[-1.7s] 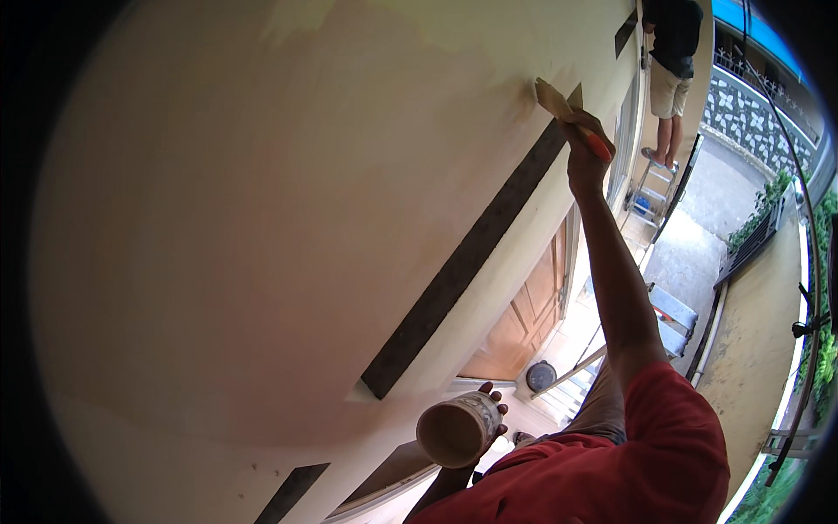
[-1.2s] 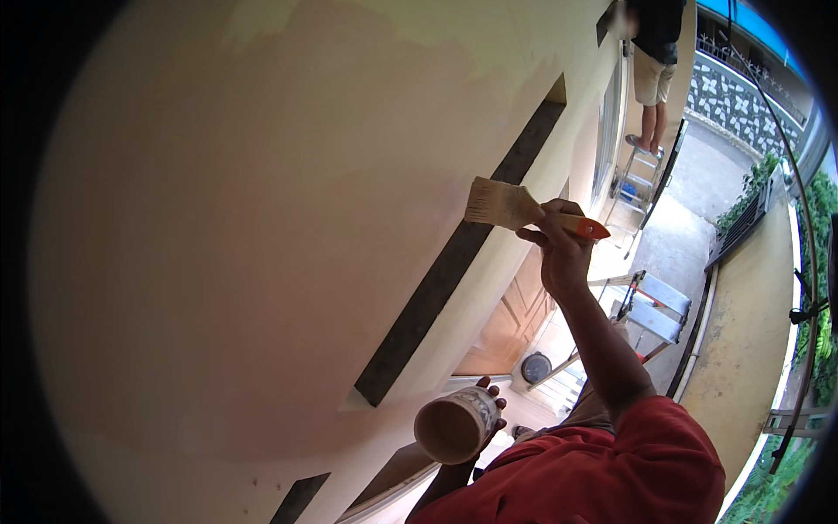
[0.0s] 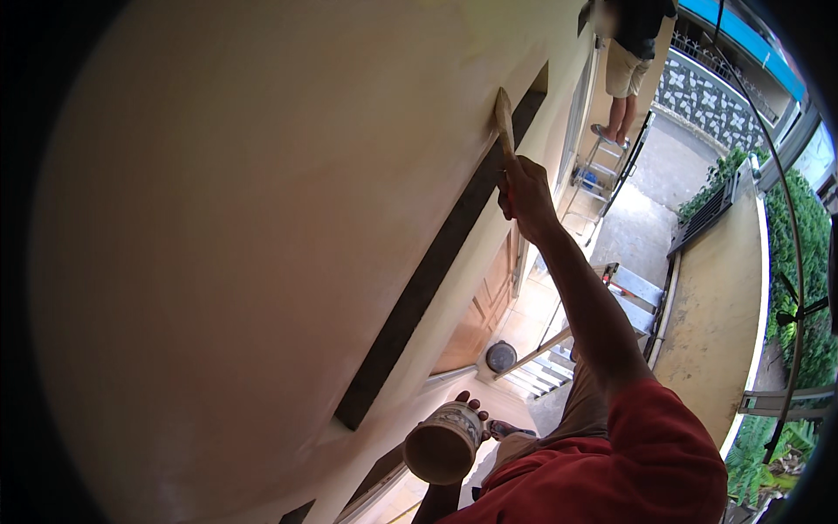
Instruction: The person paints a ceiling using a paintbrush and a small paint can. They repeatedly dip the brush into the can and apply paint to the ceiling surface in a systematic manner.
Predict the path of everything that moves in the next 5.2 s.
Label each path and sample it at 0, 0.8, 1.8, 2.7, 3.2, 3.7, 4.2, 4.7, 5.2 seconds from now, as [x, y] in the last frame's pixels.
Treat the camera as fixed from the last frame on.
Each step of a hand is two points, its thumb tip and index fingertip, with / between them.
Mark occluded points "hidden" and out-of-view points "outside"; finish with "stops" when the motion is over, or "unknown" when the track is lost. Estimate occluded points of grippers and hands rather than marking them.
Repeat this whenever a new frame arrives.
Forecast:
paintbrush with orange-tipped wooden handle: [508, 141] [495, 172] [541, 179] [543, 183] [423, 331] [420, 355] [523, 346] [486, 385] [494, 397]
small white paint can: [443, 444] [440, 442] [429, 458] [420, 477] [420, 473] [420, 471] [421, 469] [450, 453] [464, 444]
left hand: [418, 418]/[467, 390] [426, 419]/[464, 391] [419, 434]/[452, 406] [412, 454]/[437, 424] [407, 454]/[437, 424] [400, 454]/[433, 424] [403, 451]/[442, 419] [435, 425]/[488, 401] [452, 407]/[501, 398]
right hand: [521, 152]/[507, 170] [497, 197]/[493, 202] [529, 194]/[523, 203] [534, 203]/[532, 189] [458, 354]/[437, 329] [445, 378]/[437, 350] [527, 364]/[521, 365] [498, 411]/[499, 392] [511, 423]/[507, 408]

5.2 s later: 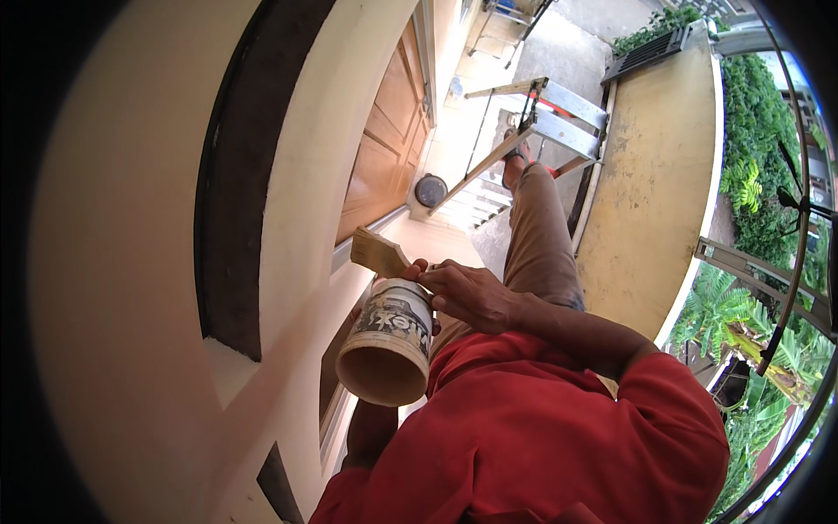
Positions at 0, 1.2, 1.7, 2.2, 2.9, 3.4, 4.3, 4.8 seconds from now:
paintbrush with orange-tipped wooden handle: [406, 267] [434, 239] [441, 225] [441, 218] [449, 209] [458, 200] [480, 166] [465, 165]
small white paint can: [388, 342] [422, 282] [430, 264] [431, 256] [441, 249] [455, 242] [487, 219] [478, 223]
left hand: [354, 301]/[416, 265] [388, 265]/[439, 243] [397, 248]/[441, 229] [404, 239]/[442, 222] [410, 230]/[450, 217] [418, 222]/[462, 202] [445, 199]/[486, 171] [430, 210]/[475, 166]
right hand: [438, 297]/[428, 277] [530, 113]/[546, 112] [541, 108]/[542, 106] [538, 102]/[540, 108] [539, 107]/[544, 116] [535, 110]/[541, 123] [532, 117]/[538, 128] [490, 128]/[500, 142]

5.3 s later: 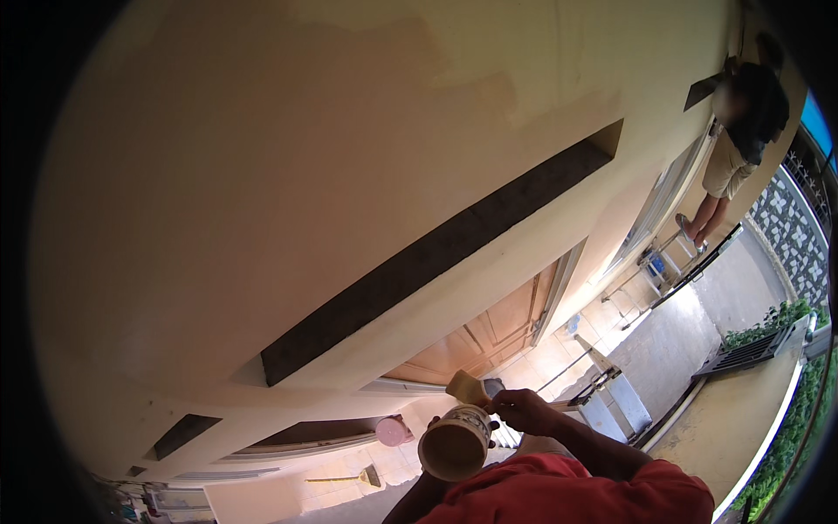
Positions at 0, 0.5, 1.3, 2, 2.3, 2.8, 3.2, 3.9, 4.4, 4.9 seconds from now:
paintbrush with orange-tipped wooden handle: [484, 398] [540, 359] [555, 326] [486, 409] [445, 421] [436, 413] [449, 402] [469, 389] [492, 373] [565, 165]
small white paint can: [456, 443] [445, 437] [425, 423] [432, 418] [426, 422] [430, 423] [434, 420] [438, 417] [445, 410] [428, 414]
left hand: [431, 414]/[480, 405] [435, 416]/[472, 402] [400, 420]/[448, 395] [423, 443]/[419, 391] [378, 433]/[410, 397] [390, 419]/[406, 400] [390, 417]/[410, 400] [394, 421]/[420, 396] [450, 425]/[432, 382] [459, 425]/[443, 384]
right hand: [495, 408]/[490, 407] [528, 370]/[533, 351] [582, 307]/[566, 312] [500, 413]/[514, 370] [442, 426]/[431, 413] [433, 425]/[424, 411] [447, 413]/[439, 393] [472, 387]/[473, 363] [510, 345]/[505, 357] [602, 159]/[587, 151]

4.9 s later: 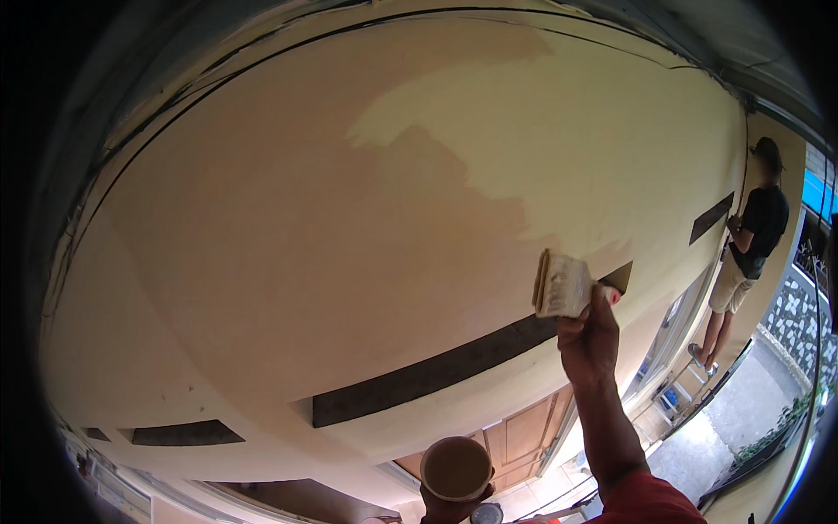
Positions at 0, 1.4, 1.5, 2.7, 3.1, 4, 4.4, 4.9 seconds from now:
paintbrush with orange-tipped wooden handle: [579, 290] [562, 34] [564, 36] [593, 53] [544, 30] [616, 64] [582, 47] [481, 58]
small white paint can: [457, 470] hidden hidden hidden hidden hidden hidden [433, 485]
right hand: [599, 285]/[591, 281] [569, 31]/[564, 30] [573, 32]/[568, 32] [594, 52]/[593, 45] [539, 27]/[543, 24] [619, 59]/[621, 59] [575, 50]/[580, 42] [465, 60]/[471, 50]

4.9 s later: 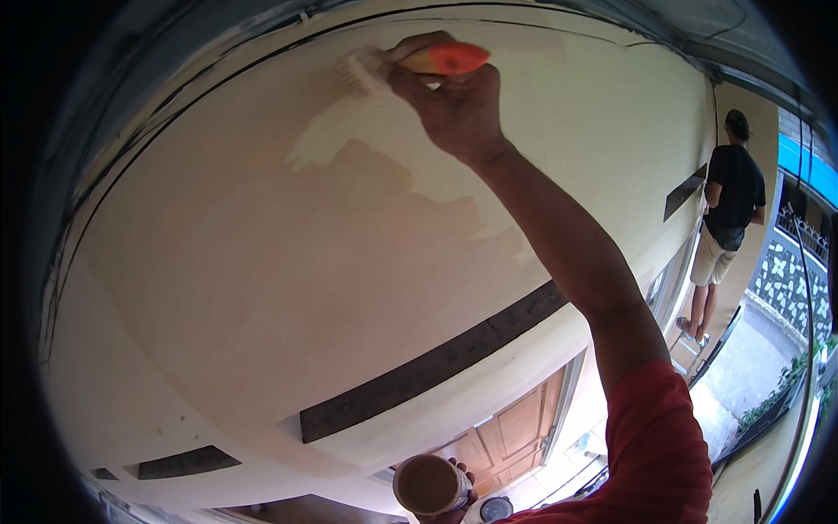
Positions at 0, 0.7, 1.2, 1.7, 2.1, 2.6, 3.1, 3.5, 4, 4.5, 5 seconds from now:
paintbrush with orange-tipped wooden handle: [412, 63] [414, 106] [403, 88] [376, 165] [382, 186] [349, 155] [350, 106] [397, 86] [385, 146] [373, 53] [305, 107]
small white paint can: [429, 486] [426, 491] [426, 494] [420, 488] [422, 490] [425, 489] [424, 486] [420, 487] [413, 490] [425, 489] [420, 489]
left hand: [433, 486]/[444, 463] [404, 490]/[440, 471] [404, 486]/[440, 468] [400, 488]/[434, 466] [402, 490]/[433, 468] [398, 486]/[430, 465] [401, 485]/[435, 464] [400, 487]/[436, 463] [396, 491]/[430, 467] stops
right hand: [396, 68]/[401, 56] [416, 110]/[408, 101] [390, 91]/[397, 76] [381, 172]/[366, 167] [376, 194]/[379, 180] [354, 174]/[341, 169] [348, 121]/[344, 114] [386, 97]/[379, 92] [390, 161]/[378, 155] [351, 83]/[343, 73] [295, 98]/[298, 93]

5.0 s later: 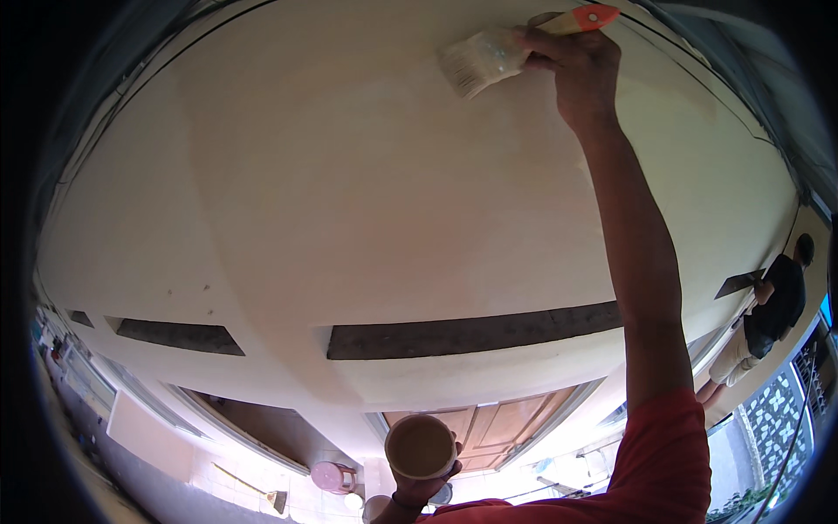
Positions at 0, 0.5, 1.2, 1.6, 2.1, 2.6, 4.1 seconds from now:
paintbrush with orange-tipped wooden handle: [528, 42] [376, 89] [418, 77] [359, 58] [394, 57] [294, 190] [324, 158]
small white paint can: [420, 447] [413, 444] [412, 447] [415, 446] [413, 446] [414, 443] [395, 442]
left hand: [395, 439]/[435, 426] [390, 438]/[431, 425] [387, 442]/[427, 429] [389, 440]/[426, 426] [395, 441]/[425, 427] [400, 438]/[422, 422] [397, 443]/[414, 420]
right hand: [525, 28]/[525, 26] [379, 86]/[385, 87] [412, 86]/[415, 79] [325, 77]/[341, 58] [380, 56]/[375, 54] [299, 188]/[302, 185] [314, 170]/[322, 157]

